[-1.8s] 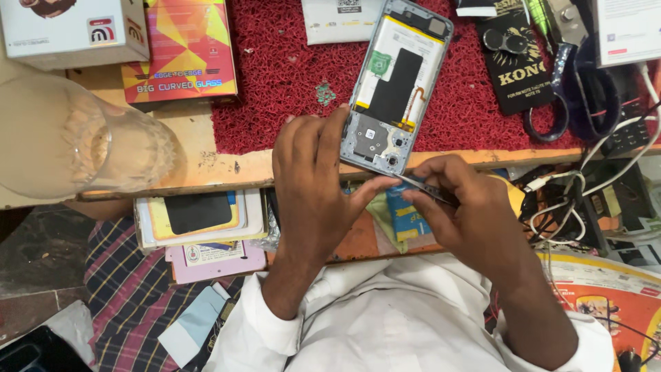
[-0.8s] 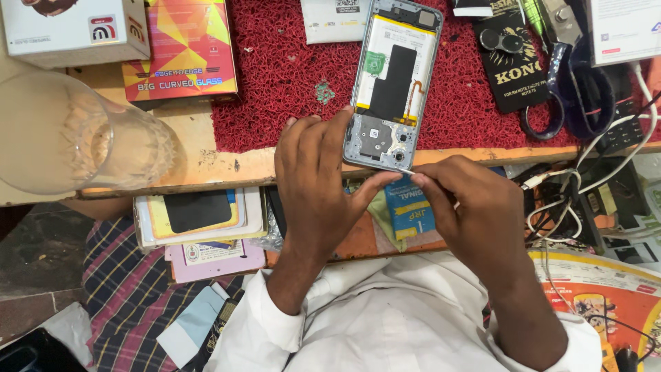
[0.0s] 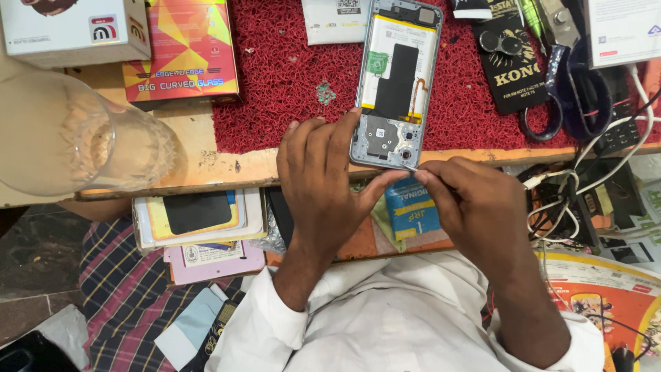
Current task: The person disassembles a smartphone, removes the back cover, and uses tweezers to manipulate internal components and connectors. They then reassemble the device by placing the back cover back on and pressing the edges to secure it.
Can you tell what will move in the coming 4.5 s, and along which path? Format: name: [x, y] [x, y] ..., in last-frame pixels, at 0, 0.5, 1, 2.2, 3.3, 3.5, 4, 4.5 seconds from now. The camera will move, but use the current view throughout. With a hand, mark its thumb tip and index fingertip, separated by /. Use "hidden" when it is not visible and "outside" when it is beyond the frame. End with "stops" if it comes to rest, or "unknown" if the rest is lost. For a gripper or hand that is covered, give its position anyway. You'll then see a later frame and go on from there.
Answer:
metal tweezers: [423, 174] [422, 188] [434, 184] [436, 177] [418, 171] [415, 170] [416, 169] [423, 167]
left hand: [407, 173]/[352, 113] [400, 173]/[354, 115] [402, 172]/[352, 117] [399, 173]/[366, 137] [398, 174]/[365, 141] [396, 173]/[365, 142] [396, 173]/[366, 144] [397, 171]/[370, 149]
right hand: [420, 175]/[423, 171] [409, 191]/[419, 185] [425, 188]/[429, 176] [434, 184]/[431, 169] [426, 180]/[420, 165] [421, 180]/[417, 165] [435, 183]/[419, 167] [437, 177]/[427, 165]

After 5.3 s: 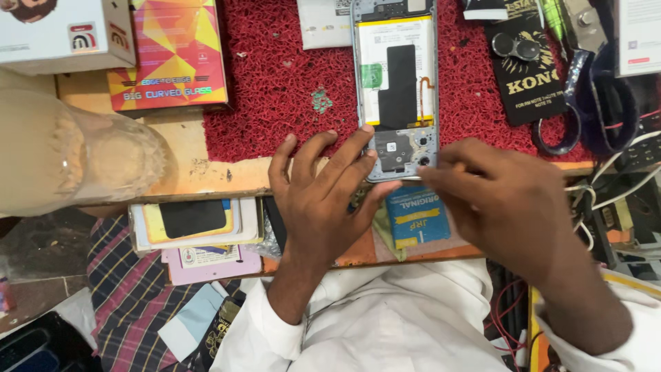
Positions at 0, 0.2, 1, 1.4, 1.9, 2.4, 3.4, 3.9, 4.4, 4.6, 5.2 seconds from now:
metal tweezers: [418, 179] [411, 179] [423, 178] [421, 178] [434, 172] [417, 182] stops
right hand: [440, 192]/[423, 179] [438, 192]/[418, 177] [444, 189]/[429, 175] [440, 190]/[428, 174] [434, 179]/[433, 163] [443, 200]/[422, 175] [426, 187]/[425, 171] [431, 188]/[427, 171] [429, 189]/[421, 170] [422, 191]/[425, 179] [422, 195]/[419, 175]

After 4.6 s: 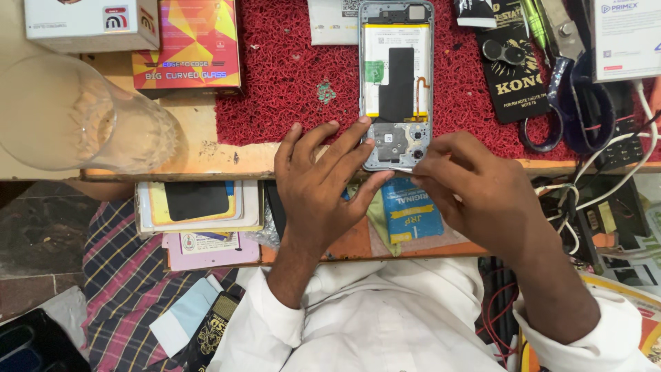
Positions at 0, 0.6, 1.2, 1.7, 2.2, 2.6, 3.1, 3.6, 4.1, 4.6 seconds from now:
right hand: [416, 184]/[418, 172] [416, 189]/[413, 169] [419, 187]/[419, 170] [424, 184]/[421, 171] [423, 192]/[417, 167] [426, 181]/[418, 167] [433, 188]/[416, 167] [431, 196]/[414, 169] [419, 185]/[415, 168] [410, 191]/[415, 169]

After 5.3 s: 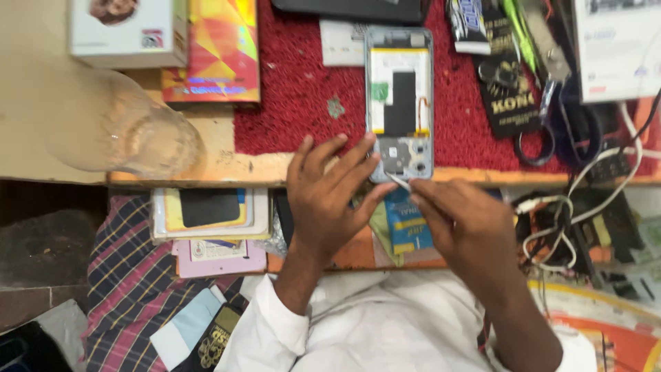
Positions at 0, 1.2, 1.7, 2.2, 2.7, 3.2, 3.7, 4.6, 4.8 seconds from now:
smartphone with exposed battery: [400, 104] [399, 106] [400, 108] [401, 107] [414, 158] [393, 168] [342, 133] stops
metal tweezers: [417, 193] [415, 195] [404, 200] [438, 159] [475, 147] [461, 177] [437, 177] [432, 135] [424, 128]
left hand: [390, 187]/[375, 160] [372, 185]/[365, 135] [373, 186]/[366, 141] [386, 188]/[359, 132] [385, 215]/[369, 130] [344, 210]/[366, 124] [375, 198]/[381, 148] [399, 198]/[403, 151] [399, 197]/[403, 152]
right hand: [415, 199]/[417, 181] [405, 207]/[410, 182] [404, 214]/[412, 197] [429, 169]/[430, 151] [480, 157]/[474, 144] [456, 186]/[462, 167] [434, 190]/[440, 169] [440, 145]/[437, 131] [433, 139]/[428, 124]

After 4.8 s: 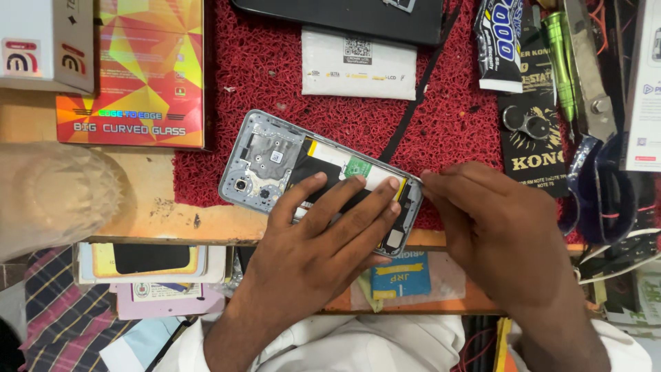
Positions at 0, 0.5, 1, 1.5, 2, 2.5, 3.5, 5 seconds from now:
smartphone with exposed battery: [321, 184] [325, 182] [328, 189] [328, 189] [328, 189] [328, 189] [290, 182] [301, 191]
metal tweezers: [420, 180] [454, 176] [433, 283] [442, 280] [335, 301] hidden hidden hidden
left hand: [380, 259]/[392, 210] [391, 256]/[389, 202] [390, 258]/[381, 251] [354, 244]/[364, 239] [306, 247]/[340, 257] [269, 285]/[306, 296] [270, 284]/[289, 273] [326, 267]/[344, 260]
right hand: [429, 195]/[426, 178] [449, 189]/[451, 172] [425, 291]/[435, 272] [446, 299]/[448, 281] [533, 129]/[545, 129] [436, 278]/[442, 271] [289, 232]/[324, 167] [515, 11]/outside

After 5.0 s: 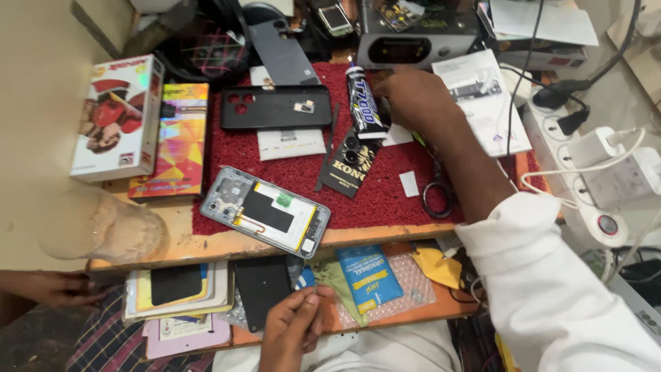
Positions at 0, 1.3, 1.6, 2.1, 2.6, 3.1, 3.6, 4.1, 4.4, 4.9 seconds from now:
metal tweezers: hidden [356, 296] [364, 268] [361, 279] [363, 273] [356, 286] [353, 288] [339, 283] [334, 291] [317, 289]
small metal blade: hidden [429, 85] [371, 254] [375, 261] [395, 270] [377, 247] [409, 208] [388, 181] stops
left hand: [313, 299]/[329, 293] [355, 272]/[356, 247] [376, 272]/[365, 244] [376, 276]/[383, 258] [371, 277]/[382, 253] [372, 275]/[373, 252] [364, 286]/[359, 260] [351, 280]/[346, 251] [349, 288]/[345, 261] [327, 291]/[317, 279]
right hand: [390, 100]/[372, 93] [428, 98]/[425, 80] [390, 255]/[388, 253] [391, 272]/[385, 267] [406, 267]/[407, 267] [395, 252]/[392, 243] [401, 219]/[401, 213] [401, 225]/[400, 198] [390, 258]/[388, 255] [355, 316]/[353, 277]

